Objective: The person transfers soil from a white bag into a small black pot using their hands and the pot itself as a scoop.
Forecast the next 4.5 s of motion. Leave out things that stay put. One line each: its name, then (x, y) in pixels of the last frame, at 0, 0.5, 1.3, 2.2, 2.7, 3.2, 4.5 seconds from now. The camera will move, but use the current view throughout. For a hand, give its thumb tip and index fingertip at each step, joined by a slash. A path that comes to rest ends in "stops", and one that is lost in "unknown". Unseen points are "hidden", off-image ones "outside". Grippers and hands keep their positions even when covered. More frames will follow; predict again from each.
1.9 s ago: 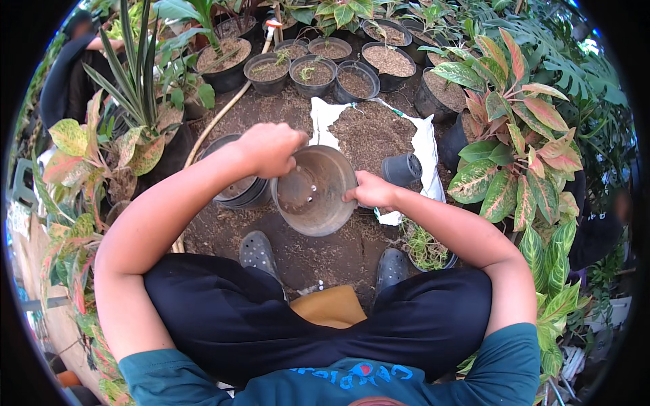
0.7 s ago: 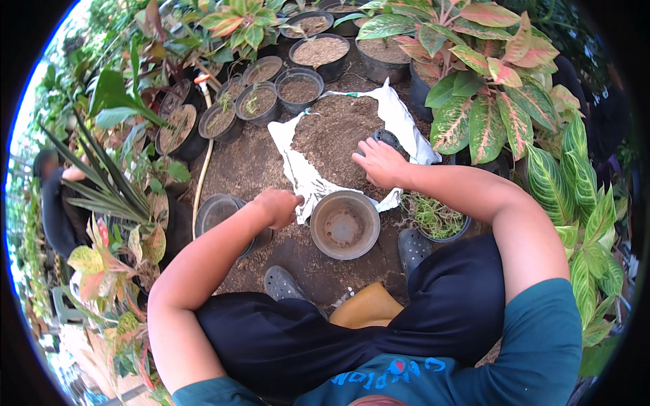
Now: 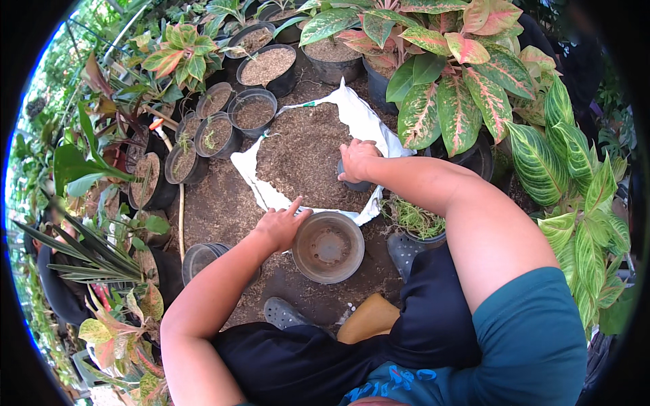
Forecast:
small black plastic pot: (355, 173) (370, 157) (352, 155) (355, 139) (309, 164) (357, 153) (322, 164)
left hand: (297, 236)/(308, 211) (295, 239)/(301, 216) (272, 249)/(290, 215) (288, 238)/(299, 212) (283, 234)/(294, 211) (286, 235)/(297, 212) (289, 241)/(298, 215)
right hand: (341, 178)/(351, 148) (346, 180)/(346, 149) (344, 173)/(338, 144) (347, 159)/(355, 130) (323, 187)/(293, 163) (360, 178)/(350, 146) (338, 182)/(323, 181)

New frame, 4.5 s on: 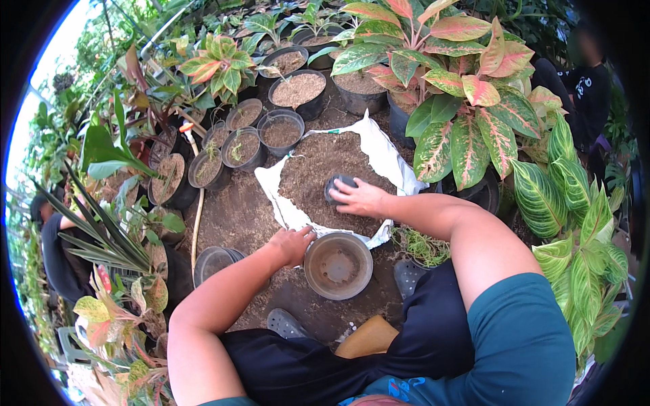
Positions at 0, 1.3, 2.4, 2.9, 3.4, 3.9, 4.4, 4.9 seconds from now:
small black plastic pot: (340, 190) (366, 172) (334, 193) (380, 183) (352, 187) (377, 191) (363, 211) (369, 200)
left hand: (302, 257)/(313, 234) (311, 262)/(320, 233) (305, 262)/(314, 239) (303, 261)/(316, 239) (309, 260)/(319, 237) (307, 250)/(314, 237) (293, 260)/(302, 244) (287, 266)/(296, 243)
right hand: (354, 207)/(340, 205) (366, 189)/(367, 156) (356, 208)/(332, 193) (370, 197)/(389, 173) (355, 205)/(356, 169) (377, 204)/(380, 171) (348, 206)/(371, 194) (359, 196)/(375, 185)

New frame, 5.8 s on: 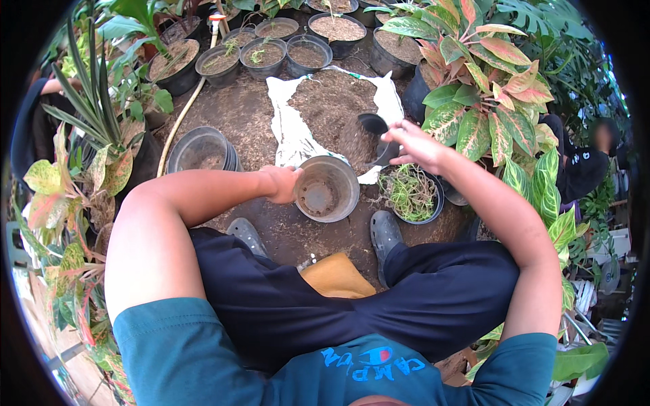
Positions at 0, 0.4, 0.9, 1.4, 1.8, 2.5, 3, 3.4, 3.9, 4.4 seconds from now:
small black plastic pot: (378, 140) (362, 161) (348, 162) (352, 165) (347, 163) (324, 152) (320, 153) (327, 152) (335, 160) (324, 191)
left hand: (294, 197)/(300, 168) (291, 196)/(302, 158) (286, 194)/(298, 156) (286, 194)/(304, 155) (285, 195)/(306, 154) (277, 189)/(289, 164) (270, 171)/(273, 151) (282, 149)/(285, 133) (295, 128)/(305, 113) (308, 168)/(311, 163)
right hand: (384, 136)/(387, 130) (363, 160)/(374, 139) (350, 171)/(363, 140) (353, 178)/(366, 146) (349, 177)/(362, 141) (342, 181)/(332, 138) (342, 179)/(329, 137) (349, 177)/(332, 138) (341, 165)/(344, 127) (356, 186)/(357, 163)

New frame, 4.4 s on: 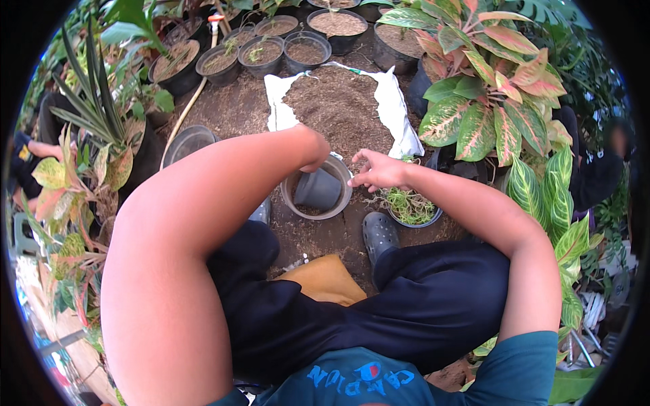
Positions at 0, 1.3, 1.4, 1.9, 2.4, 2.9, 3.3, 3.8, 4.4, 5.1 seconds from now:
small black plastic pot: (317, 189) (326, 161) (328, 159) (344, 160) (343, 136) (331, 96) (376, 107) (385, 103) (349, 107) (364, 129)
left hand: (300, 165)/(305, 161) (307, 148)/(306, 127) (306, 142)/(303, 122) (336, 161)/(320, 134) (344, 154)/(317, 131) (345, 109)/(317, 112) (284, 167)/(307, 150) (268, 132)/(278, 115) (276, 170)/(290, 155) (272, 184)/(278, 168)
right hand: (348, 185)/(354, 161) (333, 176)/(337, 140) (332, 171)/(338, 139) (354, 135)/(358, 142) (351, 150)/(361, 125) (340, 126)/(342, 76) (376, 124)/(380, 89) (384, 118)/(400, 92) (350, 120)/(357, 92) (359, 133)/(377, 116)

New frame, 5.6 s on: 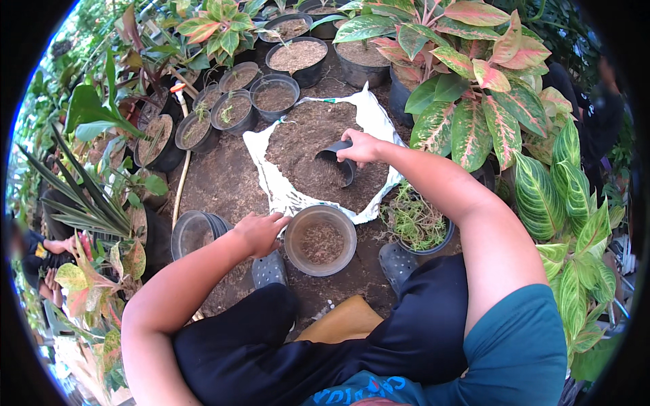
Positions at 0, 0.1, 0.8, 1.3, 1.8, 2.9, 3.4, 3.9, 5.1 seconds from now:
small black plastic pot: (336, 162) (332, 162) (337, 165) (319, 202) (321, 207) (319, 212) (318, 205) (345, 155) (347, 171)
left hand: (276, 247)/(287, 218) (277, 246)/(287, 218) (267, 247)/(281, 214) (265, 255)/(283, 228) (268, 248)/(287, 230) (263, 258)/(277, 242) (269, 253)/(276, 241) (277, 250)/(281, 234) (279, 239)/(283, 236)
right hand: (337, 160)/(344, 142) (334, 156)/(343, 139) (342, 153)/(354, 138) (330, 186)/(331, 166) (334, 196)/(330, 172) (316, 224)/(307, 190) (319, 217)/(311, 184) (343, 164)/(348, 133) (341, 178)/(356, 148)

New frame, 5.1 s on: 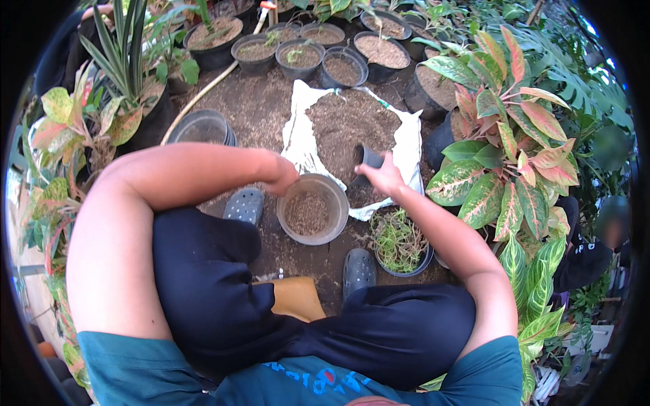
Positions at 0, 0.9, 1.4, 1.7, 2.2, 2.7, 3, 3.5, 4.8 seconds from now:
small black plastic pot: (369, 166) (381, 190) (368, 190) (391, 159) (386, 165) (390, 179) (390, 179) (390, 179) (385, 178)
left hand: (274, 187)/(277, 187) (270, 198)/(281, 185) (271, 194)/(287, 184) (268, 196)/(283, 181) (263, 196)/(280, 181) (262, 198)/(278, 182) (262, 196)/(278, 181) (298, 191)/(316, 162) (271, 185)/(276, 184)
right hand: (359, 169)/(383, 154) (368, 200)/(392, 175) (359, 181)/(380, 182) (381, 156)/(406, 153) (377, 179)/(395, 158) (353, 201)/(345, 191) (354, 191)/(350, 187) (351, 155)/(344, 152) (372, 184)/(397, 169)

